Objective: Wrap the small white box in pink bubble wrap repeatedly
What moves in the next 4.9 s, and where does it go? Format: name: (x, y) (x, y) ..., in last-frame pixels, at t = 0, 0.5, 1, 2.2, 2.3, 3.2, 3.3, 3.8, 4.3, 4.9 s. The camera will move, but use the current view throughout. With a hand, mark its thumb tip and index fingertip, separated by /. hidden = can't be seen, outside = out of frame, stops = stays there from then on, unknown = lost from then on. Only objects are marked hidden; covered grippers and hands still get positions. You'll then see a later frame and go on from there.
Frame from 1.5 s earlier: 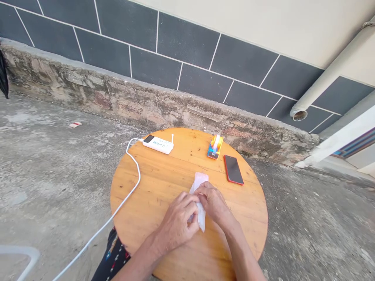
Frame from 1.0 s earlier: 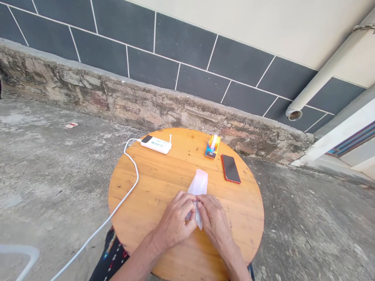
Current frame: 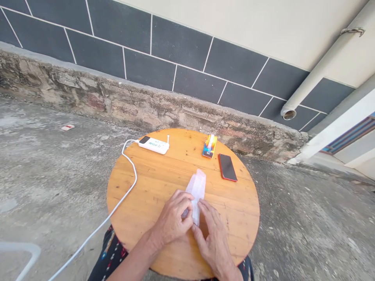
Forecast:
pink bubble wrap: (196, 194) (197, 194) (198, 194) (194, 208) (194, 208) (194, 205) (193, 204) (193, 205) (191, 211) (190, 211)
left hand: (187, 211)/(191, 215) (186, 211)/(191, 214) (188, 210)/(192, 214) (187, 230)/(193, 236) (187, 231)/(193, 238) (189, 223)/(191, 230) (189, 223)/(191, 230) (190, 229)/(193, 233) (187, 201)/(183, 209) (184, 204)/(182, 211)
right hand: (197, 224)/(199, 204) (194, 228)/(197, 206) (198, 220)/(195, 204) (199, 244)/(195, 222) (200, 245)/(195, 223) (200, 240)/(194, 219) (199, 239)/(192, 219) (196, 237)/(187, 222) (196, 237)/(189, 225) (194, 233)/(190, 220)

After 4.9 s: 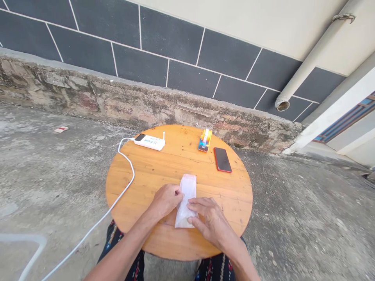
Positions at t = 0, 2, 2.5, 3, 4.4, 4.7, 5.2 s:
pink bubble wrap: (186, 201) (187, 193) (186, 189) (185, 209) (184, 216) stops
small white box: hidden (188, 196) (187, 191) (186, 212) (185, 217) stops
left hand: (181, 195)/(179, 201) (181, 195)/(187, 186) (183, 181)/(183, 191) (182, 199)/(184, 205) (178, 217)/(179, 205) (180, 220)/(183, 210) (177, 223)/(182, 214)

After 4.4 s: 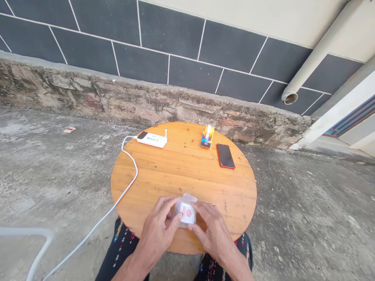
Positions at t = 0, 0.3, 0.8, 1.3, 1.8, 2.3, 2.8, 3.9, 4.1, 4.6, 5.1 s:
left hand: (180, 213)/(181, 201) (182, 216)/(185, 206) (179, 218)/(184, 210) (182, 219)/(188, 213) stops
right hand: (193, 224)/(190, 206) (191, 224)/(190, 206) (192, 224)/(190, 205) (191, 225)/(190, 206) (192, 224)/(190, 205) (196, 226)/(198, 205) (197, 222)/(195, 207) (201, 220)/(200, 206) (196, 223)/(195, 208) (200, 201)/(194, 198) (197, 200)/(194, 202)

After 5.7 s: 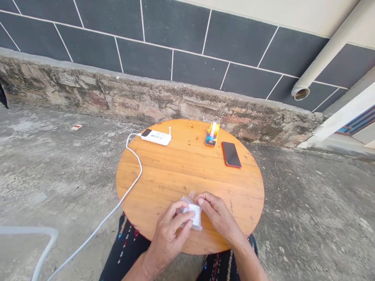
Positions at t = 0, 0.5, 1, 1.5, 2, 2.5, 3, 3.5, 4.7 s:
left hand: (187, 221)/(195, 216) (188, 220)/(195, 215) (188, 220)/(196, 217) (188, 220)/(195, 218) (189, 220)/(196, 217) (189, 220)/(196, 218) (188, 221)/(195, 218) (188, 220)/(195, 218) (189, 219)/(192, 205)
right hand: (200, 200)/(196, 207) (195, 214)/(194, 205) (201, 198)/(198, 193) (194, 192)/(192, 183) (195, 194)/(192, 188) (194, 197)/(192, 191) (196, 200)/(190, 195) (196, 201)/(190, 194) (200, 209)/(192, 205)

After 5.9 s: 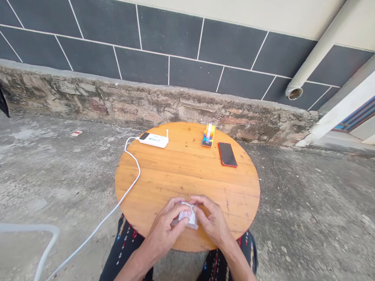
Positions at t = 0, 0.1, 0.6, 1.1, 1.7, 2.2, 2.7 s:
left hand: (186, 218)/(192, 212) (186, 217)/(191, 209) (185, 217)/(188, 205) (185, 218)/(189, 206) (182, 217)/(183, 201) (182, 217)/(182, 201) (179, 216)/(179, 201)
right hand: (196, 207)/(191, 200) (196, 208)/(191, 200) (199, 208)/(196, 197) (193, 222)/(196, 200) (191, 225)/(199, 199) stops

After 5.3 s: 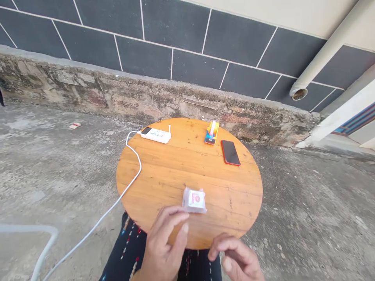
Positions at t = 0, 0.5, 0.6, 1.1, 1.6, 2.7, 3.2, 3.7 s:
pink bubble wrap: (195, 201) (195, 200) (195, 199) (190, 199) (192, 200) (192, 188) stops
small white box: (196, 199) (195, 196) (195, 196) (190, 196) (192, 197) (188, 195) (188, 197) (188, 199)
left hand: (185, 230)/(193, 222) (189, 201)/(190, 196) (188, 202)/(189, 196) (188, 202)/(189, 197) (188, 202)/(190, 197) (181, 204)/(187, 192) (184, 205)/(185, 191) (181, 209)/(187, 202)

